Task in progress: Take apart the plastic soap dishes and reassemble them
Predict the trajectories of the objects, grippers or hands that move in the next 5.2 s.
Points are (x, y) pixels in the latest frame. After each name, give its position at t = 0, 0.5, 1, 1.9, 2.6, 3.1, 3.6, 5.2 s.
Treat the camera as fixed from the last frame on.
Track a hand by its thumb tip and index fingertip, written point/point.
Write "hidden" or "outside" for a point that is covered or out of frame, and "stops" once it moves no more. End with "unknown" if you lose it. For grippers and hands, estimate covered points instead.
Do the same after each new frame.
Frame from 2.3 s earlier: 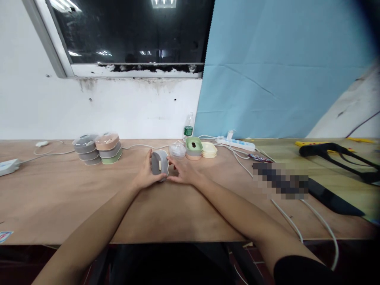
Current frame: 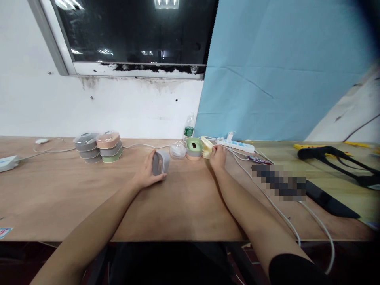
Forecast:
gray soap dish base: hidden (160, 163) (156, 160) (193, 134) (194, 143) (194, 142) hidden (195, 142)
peach soap dish base: (108, 141) (108, 141) (108, 141) (108, 141) (108, 141) (112, 140) (114, 140) (151, 166)
clear soap dish lid: (108, 136) (108, 136) (108, 136) (108, 136) (108, 136) (111, 136) (113, 134) (163, 150)
right hand: (214, 149)/(212, 148) (209, 151)/(211, 150) (183, 162)/(184, 154) (196, 151)/(191, 146) (194, 150)/(194, 144) (189, 153)/(188, 146) unknown

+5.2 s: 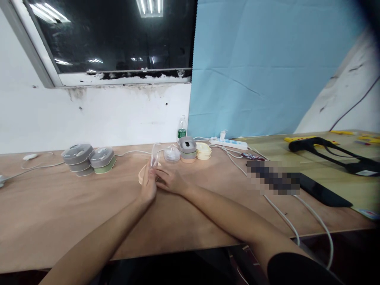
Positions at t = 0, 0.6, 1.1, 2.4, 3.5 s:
peach soap dish base: (144, 174) (153, 170) (153, 170) (154, 164) (147, 161)
clear soap dish lid: (155, 157) (166, 147) (169, 149) stops
cream soap dish drain tray: hidden hidden hidden (156, 170) (188, 141)
left hand: (153, 170)/(154, 159) (158, 175)/(155, 165) (158, 177)/(156, 169) (150, 165)/(155, 168) (142, 160)/(150, 162)
right hand: (156, 183)/(151, 172) (174, 159)/(171, 155) (176, 156)/(176, 150) (163, 173)/(160, 160) (196, 152)/(196, 150)

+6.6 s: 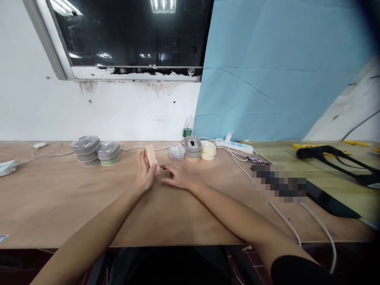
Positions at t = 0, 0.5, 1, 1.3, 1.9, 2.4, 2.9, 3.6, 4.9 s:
peach soap dish base: (151, 156) (182, 135) (196, 140) (194, 135) (193, 140) stops
gray soap dish base: (109, 151) (109, 151) (109, 151) (112, 151) (115, 151) (162, 173) stops
clear soap dish lid: (108, 146) (108, 146) (108, 146) (110, 148) (115, 148) (163, 168) (163, 167) (166, 147) (177, 146)
left hand: (155, 164)/(146, 151) (144, 159)/(138, 149) (120, 156)/(111, 147) (121, 156)/(113, 149) (122, 155)/(111, 148) (160, 180)/(160, 164) (157, 172)/(157, 169) (149, 163)/(151, 160) (158, 180)/(156, 165)
right hand: (162, 180)/(161, 169) (188, 151)/(184, 145) (199, 149)/(196, 144) (196, 149)/(191, 144) (191, 153)/(188, 148) (168, 183)/(164, 163) (173, 166)/(170, 161) (175, 162)/(174, 159) (177, 162)/(176, 155)

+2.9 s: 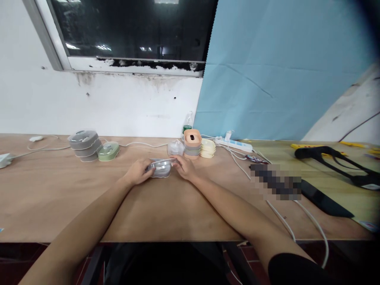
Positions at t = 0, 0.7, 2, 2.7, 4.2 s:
gray soap dish base: (160, 169) (157, 170) (159, 169) (158, 163) (153, 154)
clear soap dish lid: (161, 164) (165, 144) (176, 144) stops
cream soap dish drain tray: hidden (157, 169) (158, 169) hidden (219, 142)
left hand: (155, 169)/(156, 166) (148, 160)/(150, 156) (157, 177)/(155, 161) (152, 162)/(154, 161) (145, 154)/(145, 164)
right hand: (173, 163)/(169, 158) (174, 159)/(173, 156) (176, 159)/(175, 152) (174, 165)/(171, 162) (228, 146)/(228, 148)

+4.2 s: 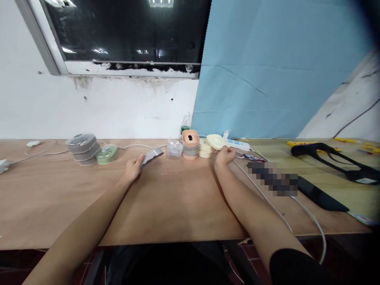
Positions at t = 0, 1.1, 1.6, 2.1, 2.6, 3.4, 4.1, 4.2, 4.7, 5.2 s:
gray soap dish base: (151, 156) (153, 158) (153, 161) (157, 162) (196, 134) (191, 136) stops
cream soap dish drain tray: (217, 142) (206, 144) stops
green soap dish base: (107, 154) (107, 154) (107, 154) (107, 154) (112, 152) (117, 155) (131, 162) (135, 163) (149, 168) (156, 176)
clear soap dish lid: (107, 150) (107, 150) (107, 150) (107, 150) (111, 148) (116, 151) (130, 158) (135, 159) (149, 163) (156, 170)
left hand: (143, 155)/(144, 166) (145, 157)/(144, 168) (144, 155)/(147, 167) (140, 154)/(153, 166) (121, 155)/(114, 149) (128, 157)/(122, 153) (135, 159)/(130, 154) (138, 161)/(134, 155) (150, 165)/(144, 156) (153, 168)/(154, 161)
right hand: (225, 146)/(226, 147) (212, 146)/(214, 143) (182, 157)/(180, 150) (173, 163)/(171, 163) (195, 145)/(198, 143) (193, 146)/(194, 137) (188, 150)/(190, 139) (186, 152)/(187, 141) (170, 167)/(165, 159) (165, 180)/(160, 163)

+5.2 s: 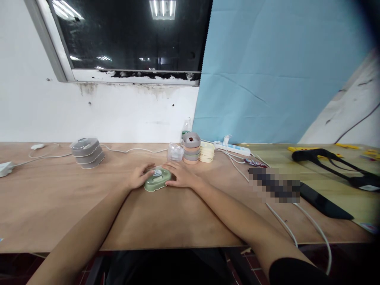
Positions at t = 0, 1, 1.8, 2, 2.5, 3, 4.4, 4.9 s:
green soap dish base: (157, 180) (159, 180) (160, 179) (160, 180) (160, 179) (160, 178) (149, 160) (156, 166)
clear soap dish lid: (157, 174) (156, 165) (173, 145) (175, 145) (175, 148) stops
cream soap dish drain tray: hidden (159, 179) (160, 179) (160, 178) (161, 178) (160, 178) (165, 163) (222, 123)
left hand: (154, 172)/(155, 165) (147, 165)/(150, 160) (156, 172)/(155, 165) (157, 175)/(156, 168) (159, 179)/(158, 171) (159, 190)/(160, 170) (146, 160)/(150, 164) (155, 171)/(154, 166)
right hand: (166, 184)/(162, 167) (171, 170)/(165, 165) (178, 157)/(177, 156) (180, 154)/(180, 153) (183, 154)/(182, 148) (179, 159)/(177, 157) (180, 161)/(180, 162) (231, 131)/(225, 133)

